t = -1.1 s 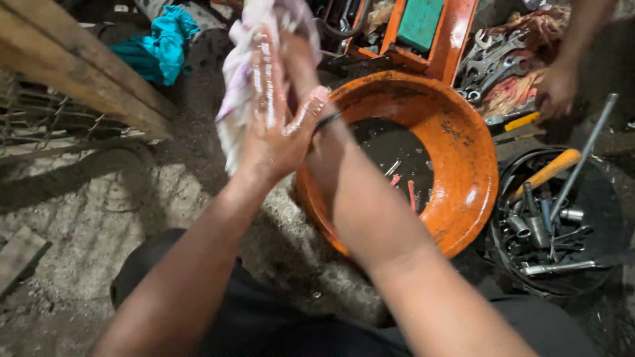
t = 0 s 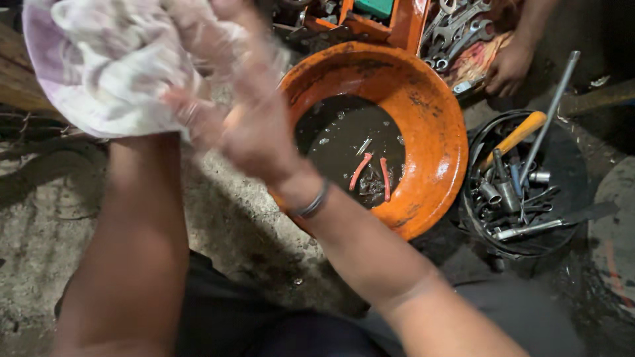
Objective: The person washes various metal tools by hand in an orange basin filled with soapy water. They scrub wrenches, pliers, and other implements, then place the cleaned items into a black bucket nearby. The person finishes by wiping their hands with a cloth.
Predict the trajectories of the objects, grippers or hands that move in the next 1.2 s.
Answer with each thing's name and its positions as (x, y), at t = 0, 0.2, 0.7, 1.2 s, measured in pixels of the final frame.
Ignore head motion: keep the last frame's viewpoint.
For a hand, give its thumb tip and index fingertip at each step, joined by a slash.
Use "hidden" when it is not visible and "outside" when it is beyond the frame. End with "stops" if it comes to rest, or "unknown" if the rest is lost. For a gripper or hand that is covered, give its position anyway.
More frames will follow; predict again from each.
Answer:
white and lilac cloth: (114, 64) (244, 76) (344, 214) outside
left hand: (227, 131)/(207, 113) (250, 154)/(231, 135) (269, 219)/(254, 190) outside/(274, 310)
right hand: (173, 101)/(176, 56) (248, 50)/outside (409, 217)/(372, 209) outside

